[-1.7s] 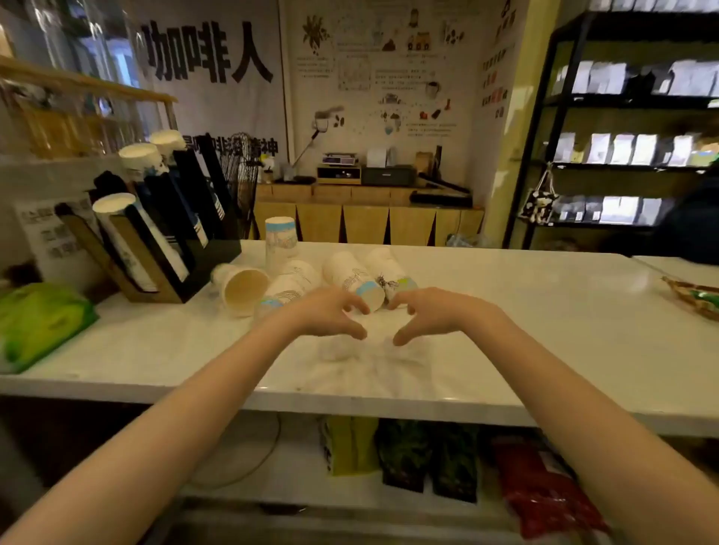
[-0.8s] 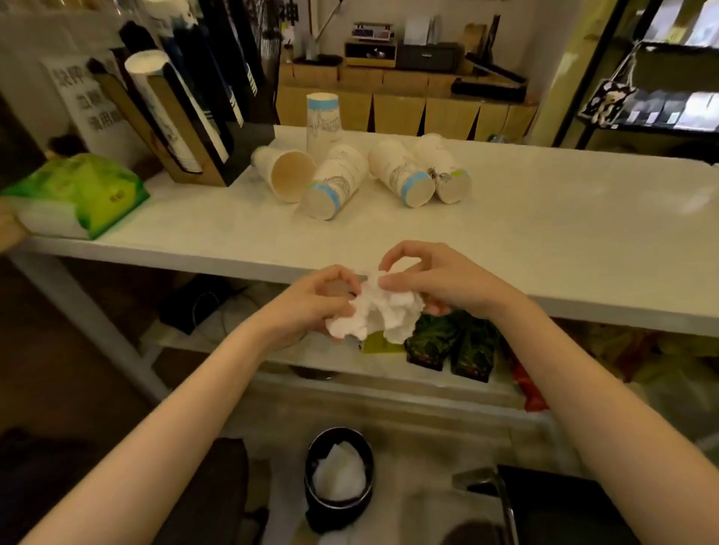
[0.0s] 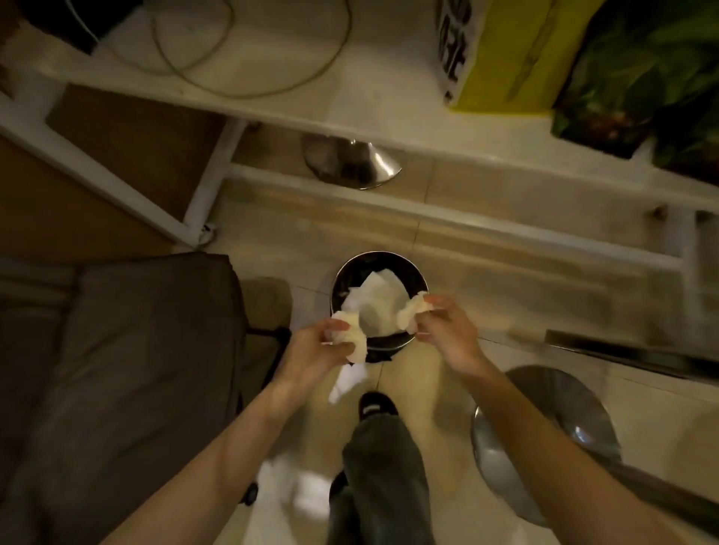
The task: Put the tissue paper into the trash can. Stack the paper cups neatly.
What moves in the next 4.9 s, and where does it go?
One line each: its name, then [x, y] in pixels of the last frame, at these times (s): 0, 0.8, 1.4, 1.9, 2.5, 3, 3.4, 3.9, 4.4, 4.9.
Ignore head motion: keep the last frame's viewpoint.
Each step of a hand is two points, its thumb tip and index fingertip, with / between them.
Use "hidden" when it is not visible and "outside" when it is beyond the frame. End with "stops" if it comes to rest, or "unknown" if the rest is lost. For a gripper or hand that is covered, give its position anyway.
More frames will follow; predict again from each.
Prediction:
crumpled white tissue: [351, 335] [366, 312] [366, 312] hidden hidden hidden hidden hidden hidden hidden
crumpled white tissue: [413, 312] [392, 313] [392, 313] hidden hidden hidden hidden hidden hidden hidden
left hand: [350, 351]/[348, 330] [359, 323]/[362, 316] unknown
right hand: [416, 320]/[419, 299] [401, 327]/[411, 302] unknown

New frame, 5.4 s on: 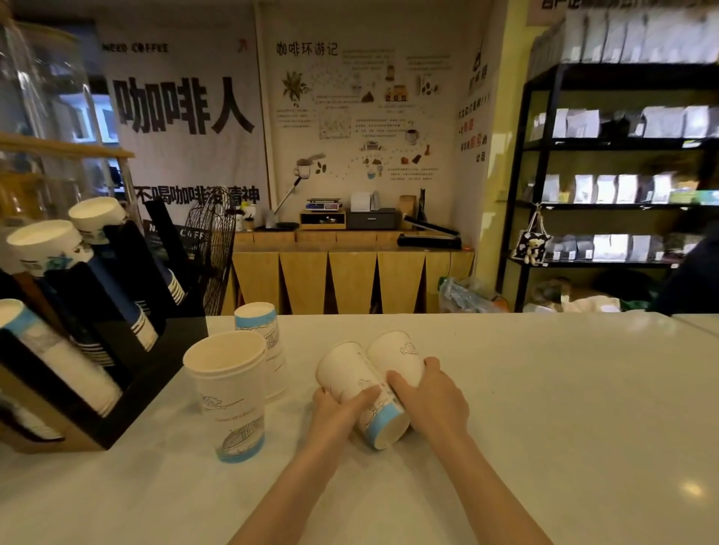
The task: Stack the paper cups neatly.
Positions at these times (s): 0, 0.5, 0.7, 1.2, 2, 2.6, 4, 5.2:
white paper cup with blue base band: [231, 403] [231, 403] [231, 403] [231, 403] [189, 424] [175, 420] [229, 247] [233, 329]
white paper cup with blue base band: [362, 394] [340, 343] [258, 290] [221, 325] [224, 353] hidden hidden hidden
white paper cup with Statue of Liberty sketch: [401, 363] [377, 403] [354, 376] [348, 375] [233, 275] [220, 337] hidden hidden
white paper cup with blue base band: [263, 337] [263, 337] [263, 337] [263, 337] [263, 337] [263, 337] [263, 337] [256, 393]
left hand: [382, 387]/[341, 386] [381, 371]/[304, 306] [315, 335]/[225, 273] [260, 355]/[181, 290] [262, 411]/[220, 377] [265, 407]/[218, 372] [269, 305]/[234, 268] [284, 383]/[238, 352]
right hand: [392, 370]/[422, 366] [374, 367]/[372, 372] [364, 366]/[353, 381] [360, 364]/[348, 377] [209, 315]/[257, 254] [209, 392]/[243, 321] [246, 315]/[293, 250] [250, 390]/[268, 342]

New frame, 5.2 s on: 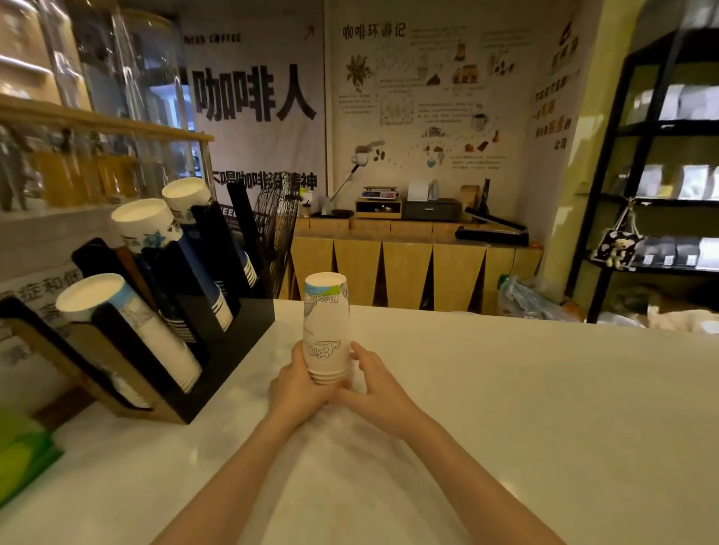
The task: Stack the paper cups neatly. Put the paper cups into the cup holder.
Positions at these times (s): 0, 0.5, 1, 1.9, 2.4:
white paper cup with blue base band: [326, 326] [333, 319] [249, 223] [12, 208] [36, 293]
white paper cup with blue base band: [328, 388] [327, 383] [151, 295] hidden hidden
left hand: [357, 381]/[309, 342] [356, 380]/[317, 339] [259, 295]/[206, 247] [90, 295]/[41, 231] [86, 279]/[23, 224]
right hand: [327, 386]/[343, 336] [328, 378]/[352, 333] [257, 290]/[278, 256] [83, 272]/[91, 235] [160, 316]/[136, 318]

